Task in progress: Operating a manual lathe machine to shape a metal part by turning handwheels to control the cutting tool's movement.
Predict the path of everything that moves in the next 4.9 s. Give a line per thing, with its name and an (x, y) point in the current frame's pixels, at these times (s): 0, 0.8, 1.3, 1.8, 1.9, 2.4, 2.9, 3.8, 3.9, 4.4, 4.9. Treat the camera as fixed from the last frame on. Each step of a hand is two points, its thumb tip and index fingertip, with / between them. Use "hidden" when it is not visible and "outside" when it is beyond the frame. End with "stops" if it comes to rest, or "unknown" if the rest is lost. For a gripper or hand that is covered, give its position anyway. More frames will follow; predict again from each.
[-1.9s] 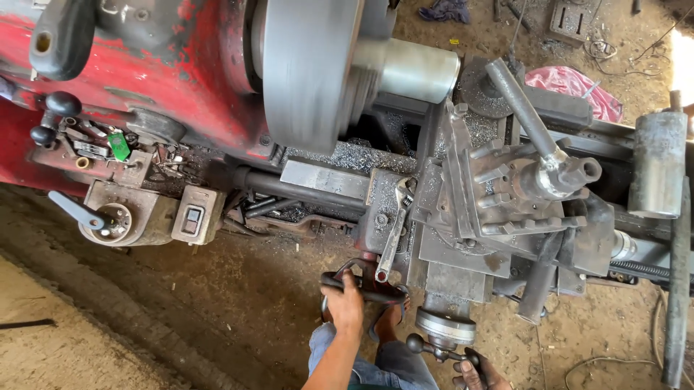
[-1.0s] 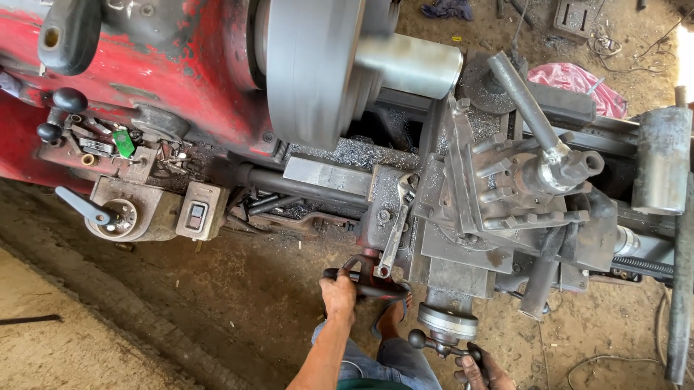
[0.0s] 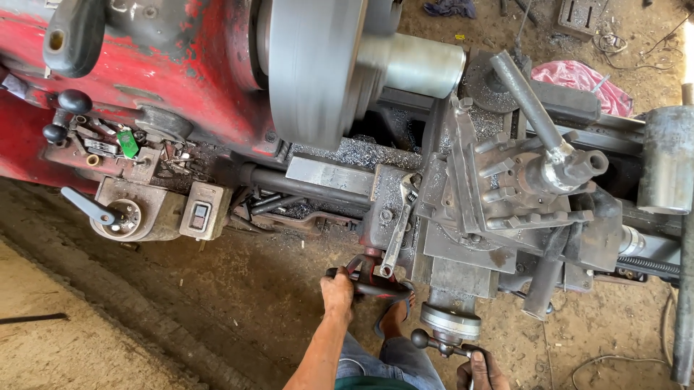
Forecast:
right hand: (478, 350)/(462, 350) (478, 349)/(466, 357) (478, 349)/(466, 356) (479, 349)/(464, 349) (480, 349)/(465, 348) (480, 347)/(468, 357) (480, 346)/(468, 353) (481, 347)/(468, 354) (481, 346)/(468, 354) (497, 350)/(475, 346) (502, 346)/(479, 349)

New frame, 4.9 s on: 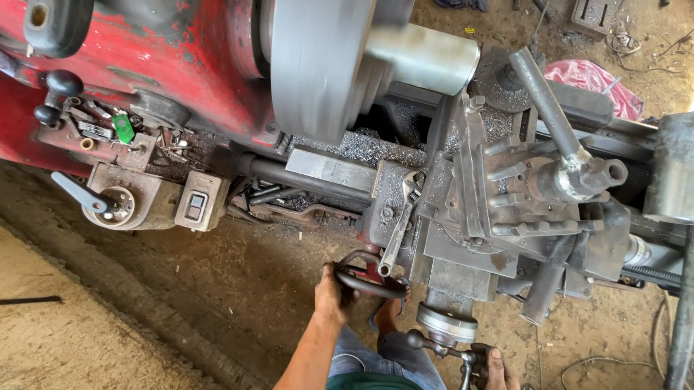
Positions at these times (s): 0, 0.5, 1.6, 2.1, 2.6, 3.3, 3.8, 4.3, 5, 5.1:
left hand: (333, 261)/(344, 272) (369, 276)/(361, 278) (327, 267)/(338, 275) (326, 267)/(342, 270) (328, 270)/(336, 270) (333, 271)/(336, 268) (330, 269)/(335, 261) stops

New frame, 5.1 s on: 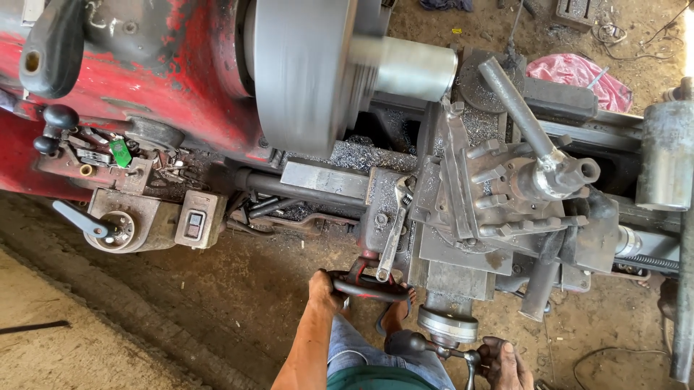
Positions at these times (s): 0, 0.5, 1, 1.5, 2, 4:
ball-ended metal crank handle: (444, 351) (444, 351) (444, 351) (444, 351) (443, 350) (456, 344)
blue-grey switch lever: (80, 219) (80, 219) (80, 219) (80, 219) (80, 219) (108, 204)
left hand: (333, 281)/(341, 268) (331, 279)/(338, 269) (332, 277)/(331, 273) (335, 274)/(329, 273) (331, 270)/(330, 272) (125, 233)/(71, 224)
right hand: (509, 341)/(484, 342) (508, 340)/(484, 341) (510, 342)/(485, 341) (515, 344)/(489, 343) (499, 345)/(481, 343) (502, 354)/(503, 347)

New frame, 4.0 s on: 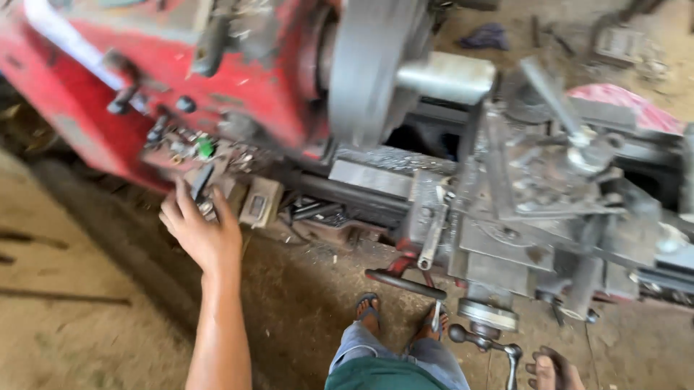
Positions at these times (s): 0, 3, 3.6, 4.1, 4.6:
red and black handwheel: (404, 282) hidden (447, 289) stops
ball-ended metal crank handle: (484, 342) (484, 342) (484, 342) (484, 342) (528, 352)
long steel rod: (689, 179) (689, 179) outside outside outside
left hand: (222, 195)/(189, 183) (462, 336)/(453, 325) (314, 262)/(308, 262) (381, 258)/(375, 265) (366, 258)/(355, 266)

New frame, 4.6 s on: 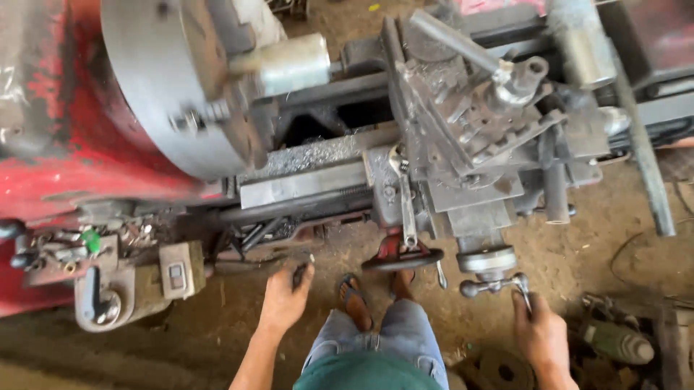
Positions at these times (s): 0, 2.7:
ball-ended metal crank handle: (494, 286) (510, 278)
long steel rod: (640, 141) (647, 110)
left hand: (309, 276)/(303, 287) outside
right hand: (515, 309)/(526, 325) (590, 56)/(595, 50)

